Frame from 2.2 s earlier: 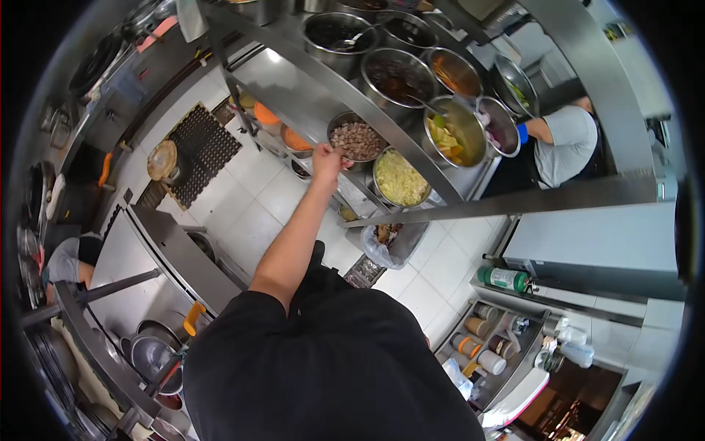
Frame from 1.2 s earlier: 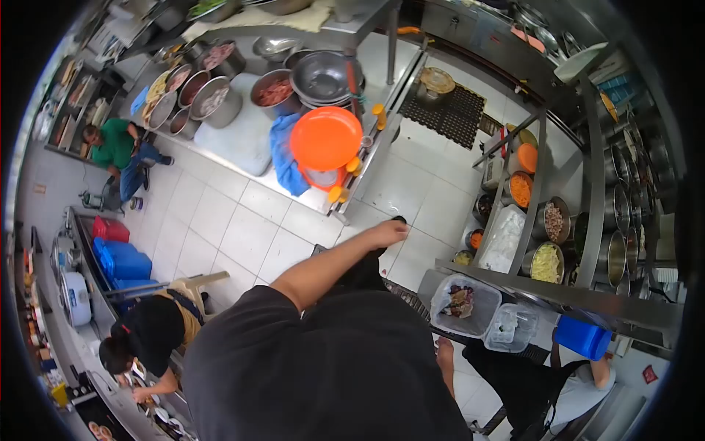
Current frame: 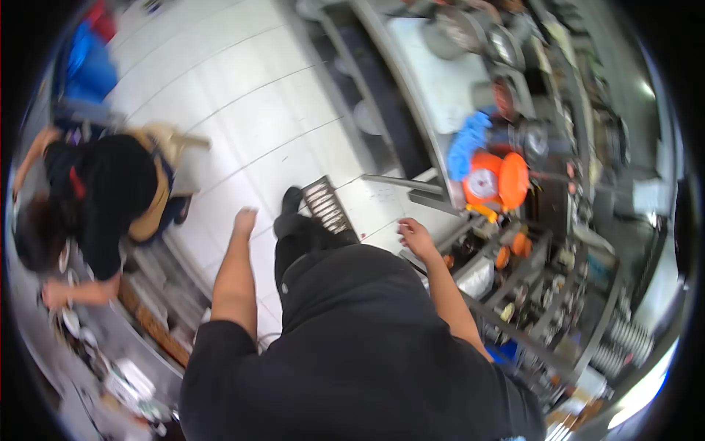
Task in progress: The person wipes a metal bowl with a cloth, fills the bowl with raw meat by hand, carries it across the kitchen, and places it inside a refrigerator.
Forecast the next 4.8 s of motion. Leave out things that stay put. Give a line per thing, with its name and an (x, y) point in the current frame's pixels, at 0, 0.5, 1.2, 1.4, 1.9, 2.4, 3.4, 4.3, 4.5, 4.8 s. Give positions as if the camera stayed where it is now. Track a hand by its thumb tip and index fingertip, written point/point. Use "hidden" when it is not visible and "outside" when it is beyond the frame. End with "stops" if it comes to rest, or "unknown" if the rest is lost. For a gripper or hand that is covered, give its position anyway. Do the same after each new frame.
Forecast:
blue cleaning cloth: (468, 143) (468, 143) (476, 141) (477, 138) (471, 156) (429, 113) (405, 172) (346, 68) (348, 67) (403, 95)
shallow steel bowl: (533, 140) (533, 140) (533, 140) (530, 143) (502, 110) (328, 101) (318, 123) (353, 80) (367, 67) (407, 90)
left hand: (256, 209)/(252, 209) (254, 208)/(253, 210) (538, 136)/(527, 123) (533, 129)/(526, 122) (497, 95)/(491, 92) (307, 102)/(303, 101) (306, 119)/(306, 120) (329, 70)/(329, 76) (343, 48)/(346, 55) (388, 69)/(405, 58)
right hand: (400, 228)/(398, 225) (460, 145)/(478, 141) (463, 140)/(473, 137) (464, 141)/(472, 137) (481, 149)/(484, 142) (450, 118)/(449, 108) (415, 158)/(420, 166) (337, 71)/(355, 58) (341, 69)/(347, 63) (413, 108)/(415, 97)

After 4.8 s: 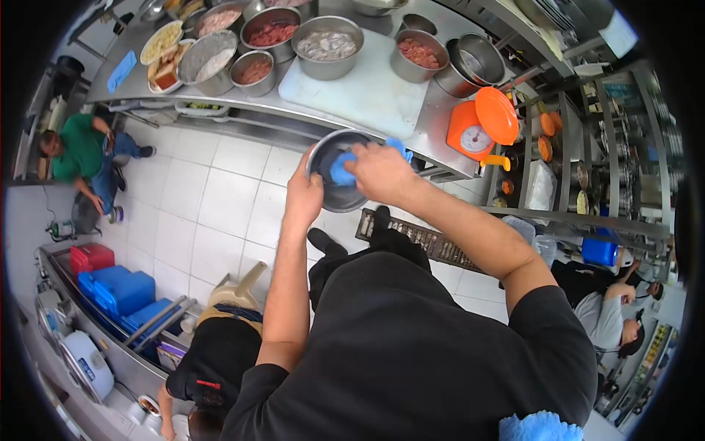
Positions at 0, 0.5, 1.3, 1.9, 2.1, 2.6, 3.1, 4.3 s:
blue cleaning cloth: (347, 168) (417, 200) (437, 109) (434, 111) (440, 129) stops
shallow steel bowl: (345, 171) (454, 148) (395, 96) (388, 88) (388, 88) (387, 88) (387, 86) (376, 20)
round steel pot: (419, 56) (419, 56) (419, 56) (419, 56) (419, 56) (419, 54) (417, 52) (438, 91)
light red raw meat slices: (420, 53) (420, 53) (420, 53) (420, 53) (420, 53) (416, 55) (417, 51) (438, 91)
left hand: (316, 173)/(317, 146) (417, 155)/(424, 120) (377, 108)/(371, 105) (312, 104)/(316, 109) (329, 91)/(331, 99) (363, 90)/(358, 99) (360, 87)/(362, 93) (331, 15)/(331, 22)
right hand: (363, 181)/(355, 169) (431, 196)/(421, 187) (435, 133)/(443, 111) (419, 102)/(432, 92) (441, 68)/(436, 79) (428, 68)/(419, 72) (432, 65)/(434, 66) (433, 104)/(425, 107)

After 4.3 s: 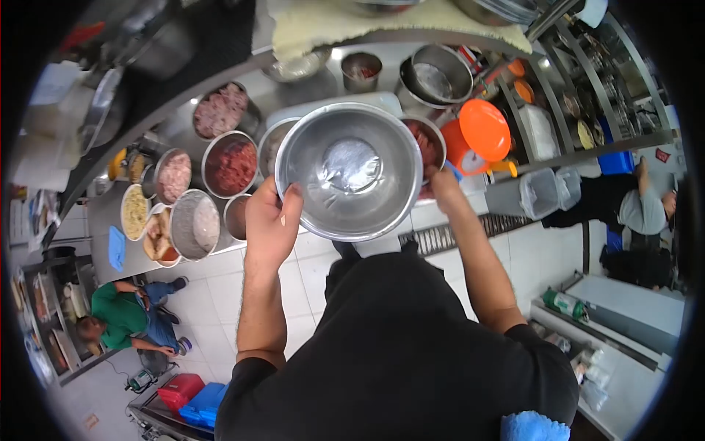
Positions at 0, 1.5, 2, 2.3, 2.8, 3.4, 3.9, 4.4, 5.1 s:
shallow steel bowl: (348, 171) hidden hidden hidden (426, 89) (388, 195) (406, 187) (405, 185) (398, 188)
round steel pot: (424, 149) hidden hidden hidden (394, 156) (418, 150) (413, 150) (413, 142) (422, 123)
light red raw meat slices: (424, 148) hidden hidden hidden (394, 158) (420, 151) (413, 191) (405, 185) (397, 187)
left hand: (297, 185)/(301, 186) (680, 209)/(679, 199) (679, 203)/(680, 194) (676, 200)/(676, 194) (394, 140)/(386, 126) (374, 211)/(358, 194) (395, 193)/(385, 169) (391, 198)/(384, 174) (381, 209)/(375, 184)
right hand: (426, 165)/(419, 168) (413, 169)/(409, 185) (410, 167)/(408, 185) (412, 166)/(408, 186) (411, 169)/(402, 174) (443, 168)/(457, 148) (442, 171)/(459, 131) (445, 160)/(461, 122) (451, 147)/(472, 117)

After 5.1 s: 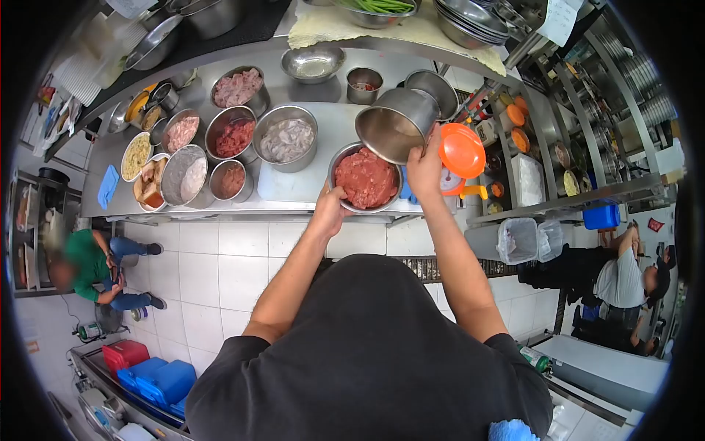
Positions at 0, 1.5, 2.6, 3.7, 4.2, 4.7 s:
shallow steel bowl: (365, 178) (337, 174) stops
round steel pot: (397, 125) (367, 124) stops
deep round steel pot: (232, 133) (232, 133) (224, 131) (407, 192) (469, 293) (508, 276)
light red raw meat slices: (365, 178) (337, 175) stops
dark red raw meat pieces: (235, 139) (235, 139) (225, 133) (403, 197) (465, 295) (505, 277)
left hand: (345, 191)/(346, 172) (288, 187)/(288, 176) (202, 124)/(201, 120) (397, 156)/(387, 158) (451, 234)/(462, 226) (450, 228)/(466, 221)
right hand: (418, 148)/(442, 125) (381, 166)/(380, 167) (376, 172)/(379, 173) (398, 241)/(420, 234) (459, 303)/(466, 307) (503, 283)/(508, 285)

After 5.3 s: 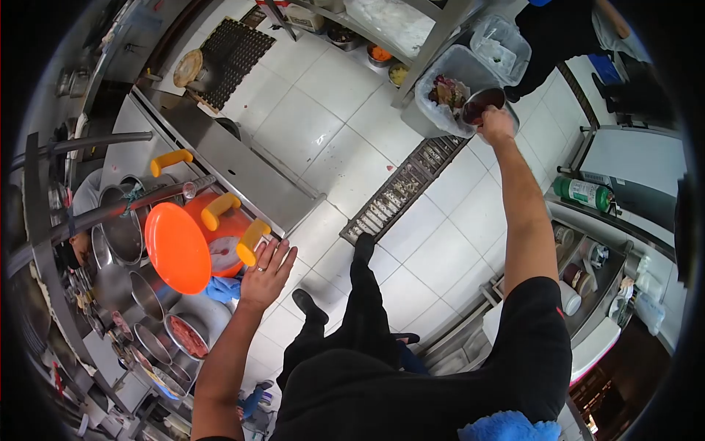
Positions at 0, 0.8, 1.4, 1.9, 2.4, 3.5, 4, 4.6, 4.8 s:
deep round steel pot: (488, 110) (485, 111) (482, 112) (485, 122) (313, 321) (118, 318) (116, 317) (105, 322) (104, 322)
dark red raw meat pieces: (479, 112) (471, 114) (468, 116) (483, 120) (318, 313) (118, 317) (124, 307) (115, 314) (124, 302)
left hand: (282, 266)/(294, 250) (282, 265)/(289, 252) (283, 264)/(289, 254) (284, 271)/(288, 255) (273, 376)/(262, 313) (110, 346)/(102, 323) (109, 332)/(96, 321) (107, 333)/(92, 332) (109, 332)/(92, 333)
right hand: (481, 130)/(487, 120) (479, 118)/(479, 118) (476, 121)/(478, 119) (476, 136)/(491, 125) (330, 375)/(350, 385) (122, 330)/(107, 315) (118, 312)/(104, 296) (120, 325)/(113, 309) (136, 317)/(127, 299)

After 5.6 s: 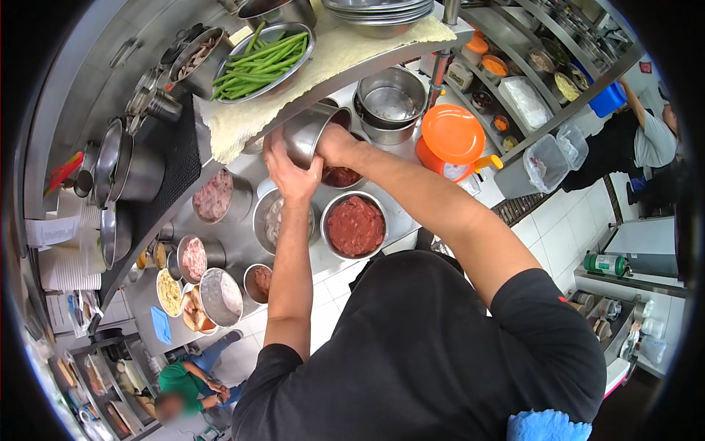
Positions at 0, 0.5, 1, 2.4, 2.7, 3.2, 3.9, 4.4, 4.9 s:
dark red raw meat pieces: (340, 174) (337, 162) (331, 162) (342, 168) (337, 169) (342, 156) (342, 152) (338, 160) (342, 175)
left hand: (314, 155)/(282, 127) (313, 154)/(282, 123) (310, 148)/(274, 124) (313, 154)/(284, 124) (307, 148)/(273, 124) (304, 143)/(269, 125) (298, 142)/(260, 123) (297, 141)/(259, 123) (310, 134)/(281, 113)
right hand: (310, 156)/(303, 140) (358, 159)/(347, 151) (343, 159)/(343, 159) (308, 164)/(305, 148) (327, 166)/(323, 153) (345, 179)/(341, 172) (337, 176)/(336, 177) (339, 160)/(332, 150) (332, 151)/(330, 149)

